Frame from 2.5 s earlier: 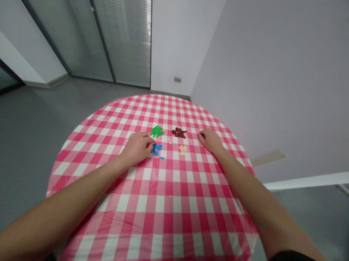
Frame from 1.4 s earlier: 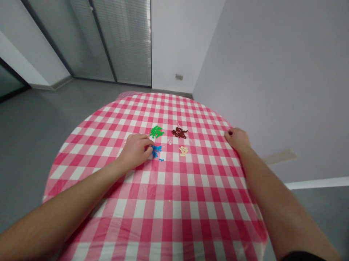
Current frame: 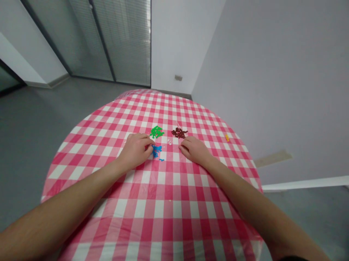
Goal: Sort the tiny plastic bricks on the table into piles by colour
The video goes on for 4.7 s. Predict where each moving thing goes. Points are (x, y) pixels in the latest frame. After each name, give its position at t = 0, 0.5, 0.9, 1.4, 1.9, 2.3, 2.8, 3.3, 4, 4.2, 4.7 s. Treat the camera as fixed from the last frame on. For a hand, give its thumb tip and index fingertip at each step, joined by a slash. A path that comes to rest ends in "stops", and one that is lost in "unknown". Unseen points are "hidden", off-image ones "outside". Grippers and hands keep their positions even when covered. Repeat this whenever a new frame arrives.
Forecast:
brown brick pile: (179, 133) (179, 133) (179, 133) (179, 133) (179, 133) (176, 132) (191, 137) (214, 149) (233, 155) stops
right hand: (180, 146)/(181, 149) (202, 136)/(203, 140) (212, 131)/(213, 135) (215, 131)/(215, 134) (181, 137)/(183, 126) (169, 133)/(168, 130) (185, 136)/(181, 136) (205, 145)/(201, 145) (225, 151)/(221, 150) (226, 151)/(223, 150) (217, 140)/(212, 136)

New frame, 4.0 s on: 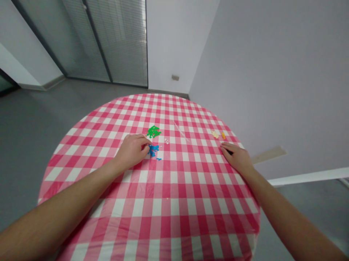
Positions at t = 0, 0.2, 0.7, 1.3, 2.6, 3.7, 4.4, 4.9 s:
white brick pile: (166, 141) (166, 141) (166, 141) (166, 141) hidden (208, 133) stops
blue brick pile: (153, 150) (153, 150) (153, 150) (153, 150) (153, 150) hidden (161, 154) hidden
left hand: (147, 145)/(151, 147) (147, 145)/(151, 147) (148, 145)/(152, 147) (148, 146)/(152, 147) (146, 143)/(151, 143) (139, 136)/(145, 134) (170, 196)/(170, 199) (172, 198)/(167, 201)
right hand: (222, 149)/(218, 148) (223, 148)/(220, 148) (213, 138)/(209, 134) (165, 141)/(166, 143) (199, 131)/(199, 132) (149, 154)/(148, 159) (151, 160)/(148, 146) (145, 152)/(143, 153)

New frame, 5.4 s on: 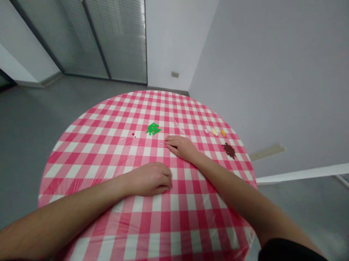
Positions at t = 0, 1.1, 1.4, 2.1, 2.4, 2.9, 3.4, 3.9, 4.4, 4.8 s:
green brick pile: (153, 129) (153, 129) (153, 129) (153, 129) (153, 129) (153, 129) (149, 131) (162, 134) (160, 134) (164, 135)
left hand: (170, 188)/(170, 192) (169, 173)/(170, 177) (170, 172)/(171, 176) (167, 157)/(172, 158) (165, 160)/(168, 162) (164, 166)/(165, 171) stops
right hand: (166, 146)/(163, 147) (206, 147)/(202, 146) (206, 144)/(202, 143) (187, 144)/(184, 146) (215, 133)/(215, 135) (176, 134)/(177, 126) (143, 133)/(142, 132) (155, 134)/(154, 136) (150, 136)/(151, 125) (142, 134)/(140, 134)

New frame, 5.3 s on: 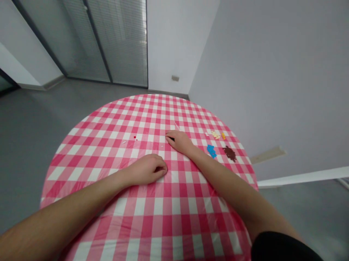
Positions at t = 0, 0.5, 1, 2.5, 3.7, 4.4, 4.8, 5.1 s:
green brick pile: (171, 138) (194, 148) stops
left hand: (165, 171)/(165, 176) (165, 170)/(164, 177) (157, 151)/(158, 155) (130, 125)/(130, 133) (121, 143)/(114, 124) (147, 176)/(147, 156) (147, 176)/(147, 157) unknown
right hand: (166, 138)/(164, 140) (187, 145)/(182, 144) (167, 146)/(164, 146) (189, 131)/(188, 132) (203, 163)/(203, 146) (189, 181)/(187, 163) unknown

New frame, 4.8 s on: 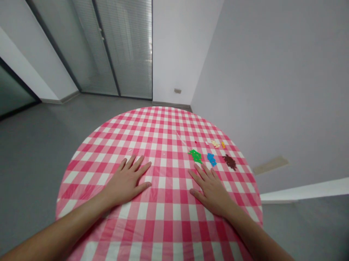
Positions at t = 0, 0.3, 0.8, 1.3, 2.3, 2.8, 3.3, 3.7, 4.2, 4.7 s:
brown brick pile: (230, 162) (230, 162) (230, 162) (230, 162) (230, 162) (230, 162) (230, 162) (230, 162) (217, 157) (206, 154)
blue brick pile: (212, 159) (212, 159) (212, 159) (212, 159) (212, 159) (212, 159) (212, 159) (212, 159) (210, 159) (190, 162)
green brick pile: (196, 156) (196, 156) (196, 156) (196, 156) (196, 156) (196, 156) (196, 156) (196, 156) (196, 156) (184, 154)

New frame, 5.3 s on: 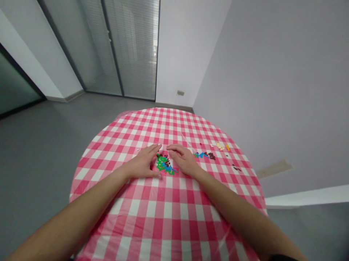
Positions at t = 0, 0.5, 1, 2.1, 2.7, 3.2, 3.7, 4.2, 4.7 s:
orange brick pile: (228, 148) (228, 148) hidden (160, 156) (161, 156) (161, 156) (161, 156) (161, 156) (157, 155)
cream brick pile: (220, 146) (220, 146) hidden (164, 159) (165, 159) (165, 159) (165, 159) (165, 159) hidden
brown brick pile: (211, 156) (211, 156) (211, 156) (175, 169) (175, 169) (175, 169) (175, 169) (175, 169) (164, 166)
left hand: (162, 178)/(162, 146) (166, 184)/(170, 156) (166, 180)/(170, 155) (166, 173)/(162, 144) (165, 166)/(163, 148) (165, 165)/(164, 148) (165, 164)/(165, 149) (166, 173)/(164, 149) (155, 160)/(152, 142)
right hand: (169, 151)/(165, 150) (221, 162)/(228, 151) (214, 143)/(215, 143) (170, 144)/(163, 145) (197, 138)/(197, 139) (174, 150)/(168, 145) (205, 128)/(206, 131) (180, 146)/(179, 139) (162, 176)/(156, 157)

